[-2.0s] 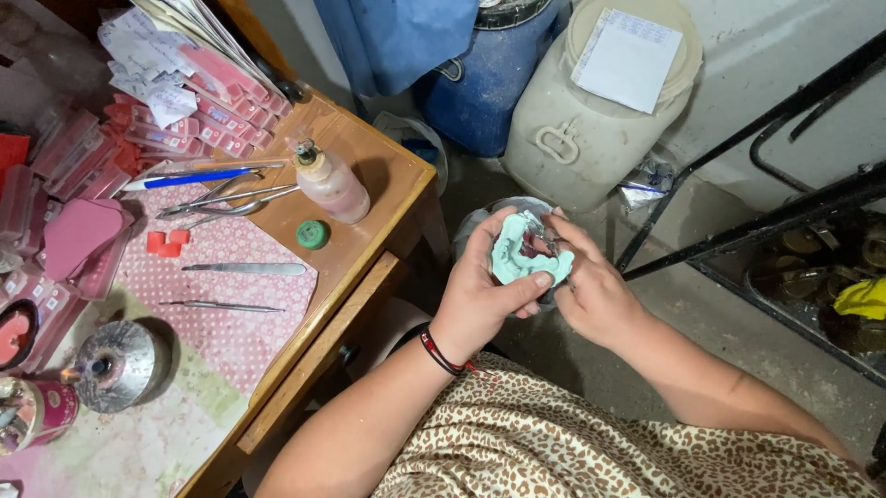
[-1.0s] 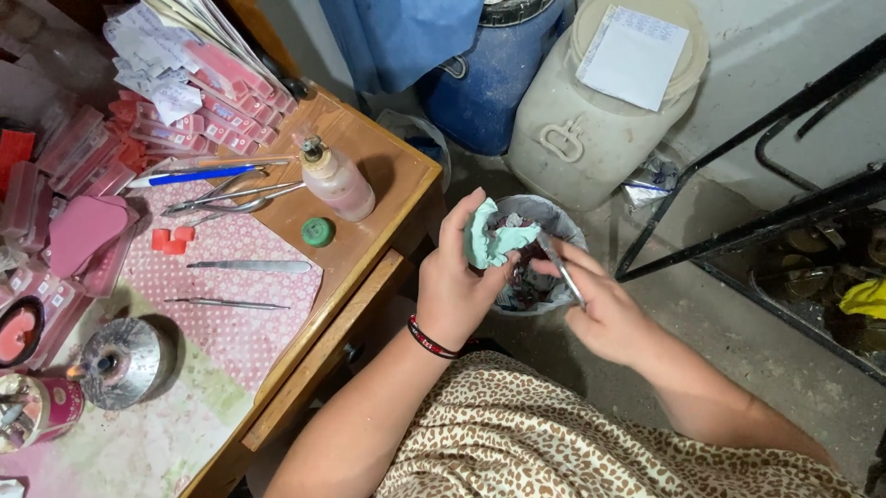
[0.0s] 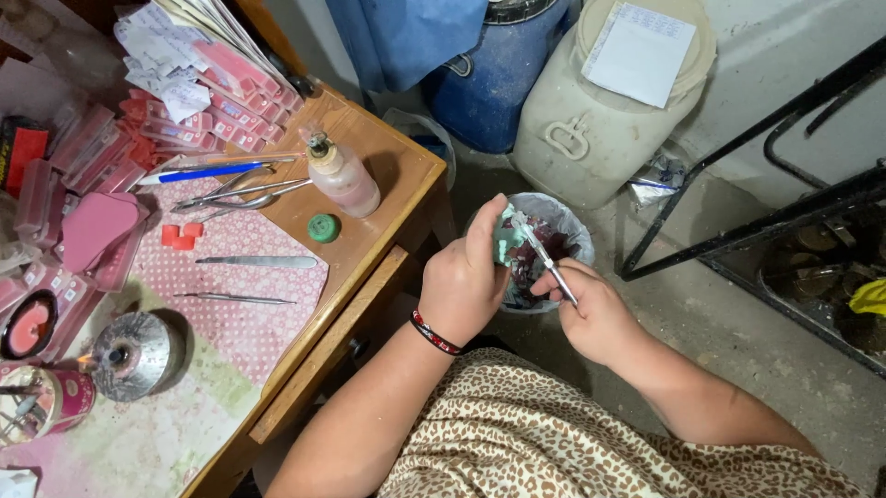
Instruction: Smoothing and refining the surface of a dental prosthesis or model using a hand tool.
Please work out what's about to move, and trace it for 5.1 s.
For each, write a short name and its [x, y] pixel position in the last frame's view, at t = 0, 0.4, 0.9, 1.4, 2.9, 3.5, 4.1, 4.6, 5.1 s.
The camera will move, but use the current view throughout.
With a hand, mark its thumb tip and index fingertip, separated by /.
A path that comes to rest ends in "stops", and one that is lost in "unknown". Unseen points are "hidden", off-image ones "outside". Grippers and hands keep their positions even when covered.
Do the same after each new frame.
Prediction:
green horseshoe-shaped dental model: [507, 235] [481, 231] [479, 229] [479, 231] [500, 253] [506, 241] [548, 271] [494, 218] [495, 226]
metal cutting pliers: [543, 257] [550, 260] [534, 258] [525, 254] [548, 264] [570, 217] [570, 200] [539, 270] [540, 262]
left hand: [501, 264]/[498, 195] [501, 243]/[457, 181] [498, 239]/[447, 181] [492, 247]/[449, 194] [518, 279]/[513, 204] [532, 257]/[479, 202] [548, 279]/[541, 269] [497, 222]/[491, 208] [504, 232]/[491, 214]
right hand: [566, 302]/[535, 291] [577, 314]/[531, 275] [541, 307]/[519, 259] [536, 309]/[513, 256] [597, 284]/[561, 274] [544, 254]/[538, 245] [555, 227]/[545, 227] [543, 318]/[513, 261] [548, 299]/[511, 273]

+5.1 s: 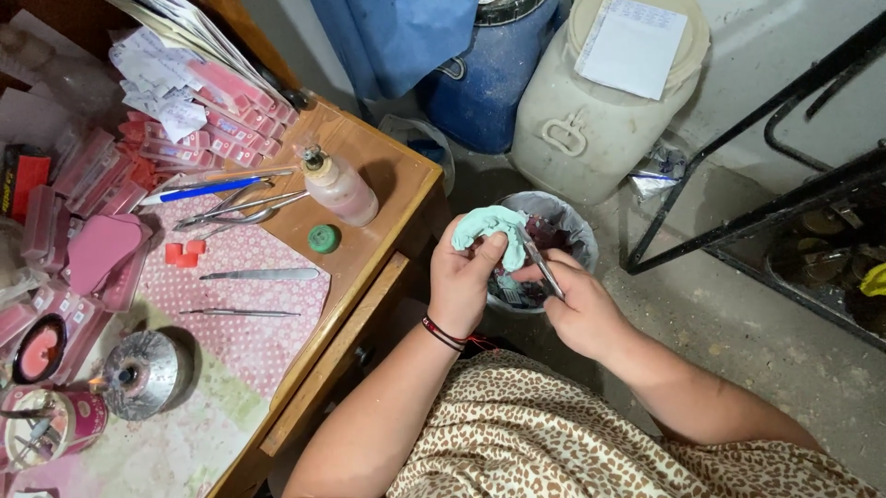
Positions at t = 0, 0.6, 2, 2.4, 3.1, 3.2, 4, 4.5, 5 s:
green horseshoe-shaped dental model: [493, 228] [497, 228] [509, 255] [509, 243] [502, 255] [504, 252] [513, 270] [512, 275] [513, 282]
metal cutting pliers: [540, 261] [543, 260] [551, 278] [552, 267] [552, 279] [548, 272] [551, 275] [549, 279] [549, 283]
left hand: [502, 234]/[489, 216] [505, 230]/[497, 213] [517, 256]/[517, 250] [517, 254]/[515, 251] [516, 261]/[509, 262] [515, 257]/[510, 258] [525, 277]/[520, 278] [519, 286]/[515, 283] [519, 294]/[517, 293]
right hand: [550, 298]/[512, 274] [554, 300]/[523, 270] [563, 306]/[536, 305] [575, 308]/[530, 279] [562, 308]/[536, 307] [572, 308]/[535, 293] [572, 311]/[535, 291] [570, 308]/[544, 308] [572, 305]/[547, 315]

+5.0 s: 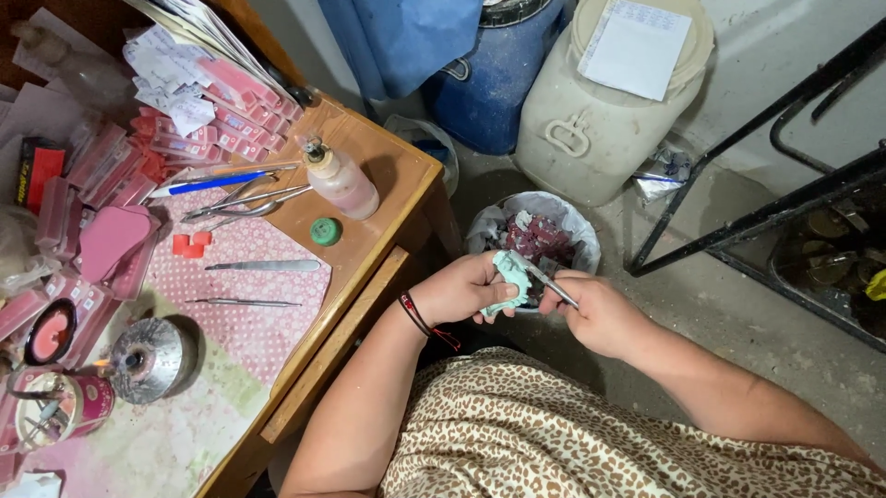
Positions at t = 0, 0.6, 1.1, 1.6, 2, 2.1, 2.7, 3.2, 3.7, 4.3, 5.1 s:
green horseshoe-shaped dental model: [511, 279] [503, 244] [490, 230] [489, 234] [486, 235] [485, 235] [486, 232] [484, 229] [493, 239] [509, 260] [512, 271]
metal cutting pliers: [547, 281] [557, 279] [543, 282] [538, 273] [530, 269] [530, 267] [537, 266] [539, 265] [543, 264] [548, 263] [555, 274]
left hand: [516, 291]/[514, 291] [516, 250]/[513, 220] [497, 234]/[484, 210] [494, 238]/[481, 215] [487, 240]/[477, 218] [487, 239]/[476, 219] [491, 237]/[488, 223] [488, 232]/[486, 219] [498, 245]/[497, 230] [516, 268]/[517, 256] [515, 274]/[518, 264]
right hand: [569, 303]/[544, 313] [585, 317]/[532, 287] [548, 326]/[512, 289] [551, 323]/[512, 282] [536, 314]/[509, 287] [533, 307]/[510, 288] [557, 308]/[521, 285] [551, 298]/[525, 290] [560, 296]/[534, 290] [574, 299]/[537, 281] [582, 293]/[567, 305]

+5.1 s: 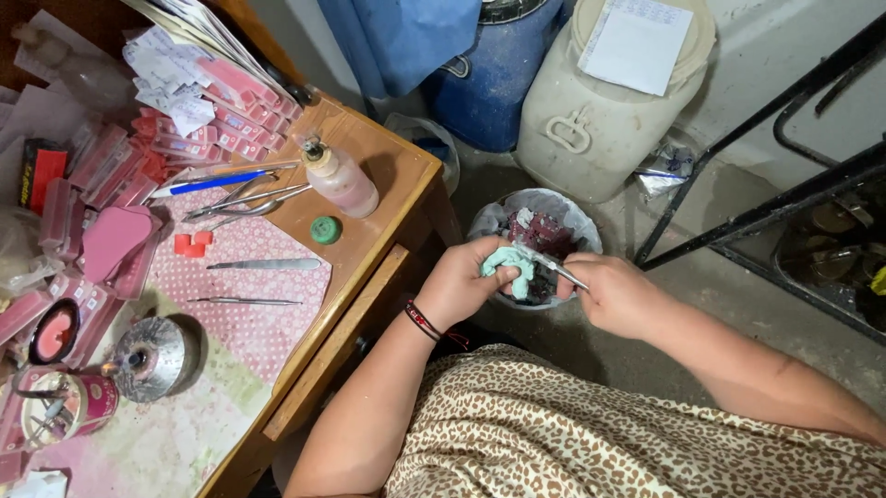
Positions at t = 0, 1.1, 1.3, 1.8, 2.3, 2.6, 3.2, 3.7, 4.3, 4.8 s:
green horseshoe-shaped dental model: [511, 264] [524, 254] [524, 260] [521, 243] [503, 268] [494, 263] [505, 250] [449, 312] [165, 457] [157, 462]
metal cutting pliers: [554, 267] [603, 229] [560, 209] [553, 199] [559, 194] [551, 194] [567, 182] [559, 200] [443, 315] [424, 328]
wooden drawer: [336, 346] [336, 346] [336, 346] [336, 346] [336, 346] [336, 346] [336, 346] [336, 346] [336, 346] [361, 349]
left hand: [513, 268]/[516, 257] [532, 263]/[524, 236] [531, 268]/[517, 228] [519, 279]/[510, 221] [476, 237]/[499, 260] [410, 223]/[499, 232] [513, 290]/[491, 210] [456, 356]/[423, 284] [191, 470]/[100, 489] outside
right hand: [581, 286]/[566, 298] [582, 248]/[568, 221] [543, 252]/[537, 235] [530, 236]/[529, 237] [530, 240]/[527, 210] [525, 246]/[521, 221] [533, 233]/[533, 210] [540, 243]/[527, 223] [470, 330]/[426, 316] [459, 350]/[414, 348]

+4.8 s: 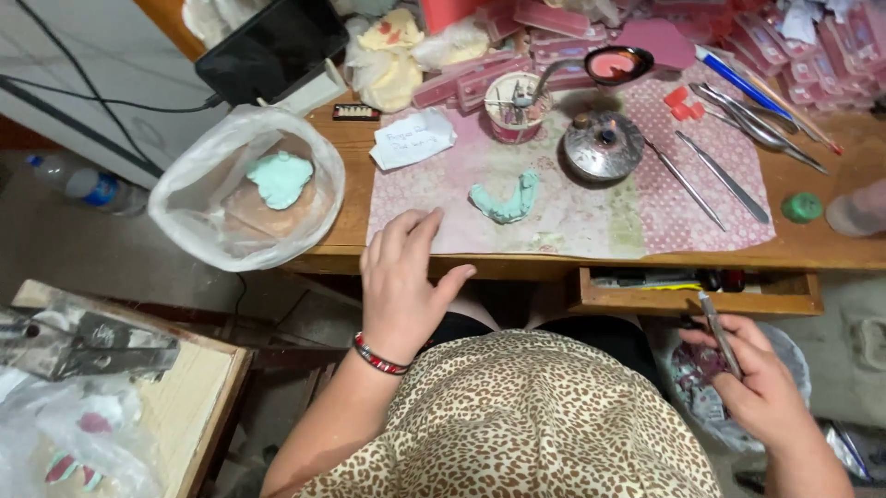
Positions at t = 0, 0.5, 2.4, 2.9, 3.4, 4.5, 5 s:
metal cutting pliers: [718, 335] [750, 337] hidden hidden hidden hidden hidden
wooden drawer: [699, 296] [687, 353] [722, 286] [722, 286] [722, 286] hidden hidden
white paper slip: [413, 138] [413, 138] [413, 138] [413, 138] [413, 138] [412, 135] [421, 101]
left hand: [472, 268]/[439, 212] [461, 282]/[441, 245] [658, 288]/[690, 246] [662, 273]/[687, 262] [521, 229]/[498, 179] [435, 179]/[424, 132] [415, 121]/[420, 106]
right hand: [724, 378]/[686, 335] [772, 376]/[759, 358] outside [661, 328]/[696, 279] [688, 207]/[689, 193] unknown

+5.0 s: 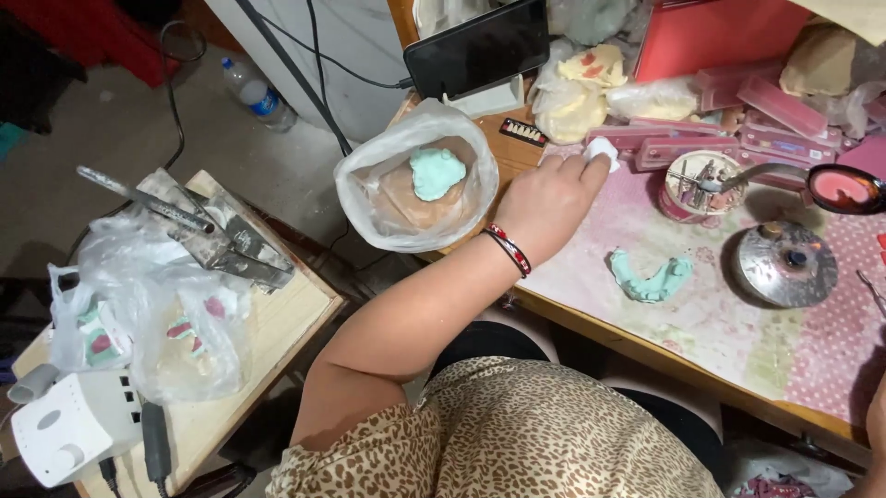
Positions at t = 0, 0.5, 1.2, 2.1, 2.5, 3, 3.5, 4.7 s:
white paper slip: [595, 152] [536, 153] [456, 153] [474, 157] [442, 192] [385, 182] [392, 155] hidden
pink wax base plate: outside outside outside outside [838, 353] [842, 362] stops
solid green dental model: [436, 173] [436, 173] [436, 173] [436, 173] [436, 173] [436, 173] hidden [470, 194]
translucent plastic bag: [417, 177] [417, 177] [412, 168] [420, 171] [407, 163] [394, 168] [423, 151] [447, 161]
left hand: [584, 174]/[597, 163] [494, 213]/[536, 181] [442, 189]/[450, 194] [440, 214]/[472, 167] [409, 232]/[444, 212] [352, 226]/[385, 214] [379, 193]/[394, 177] [448, 222]/[445, 204]

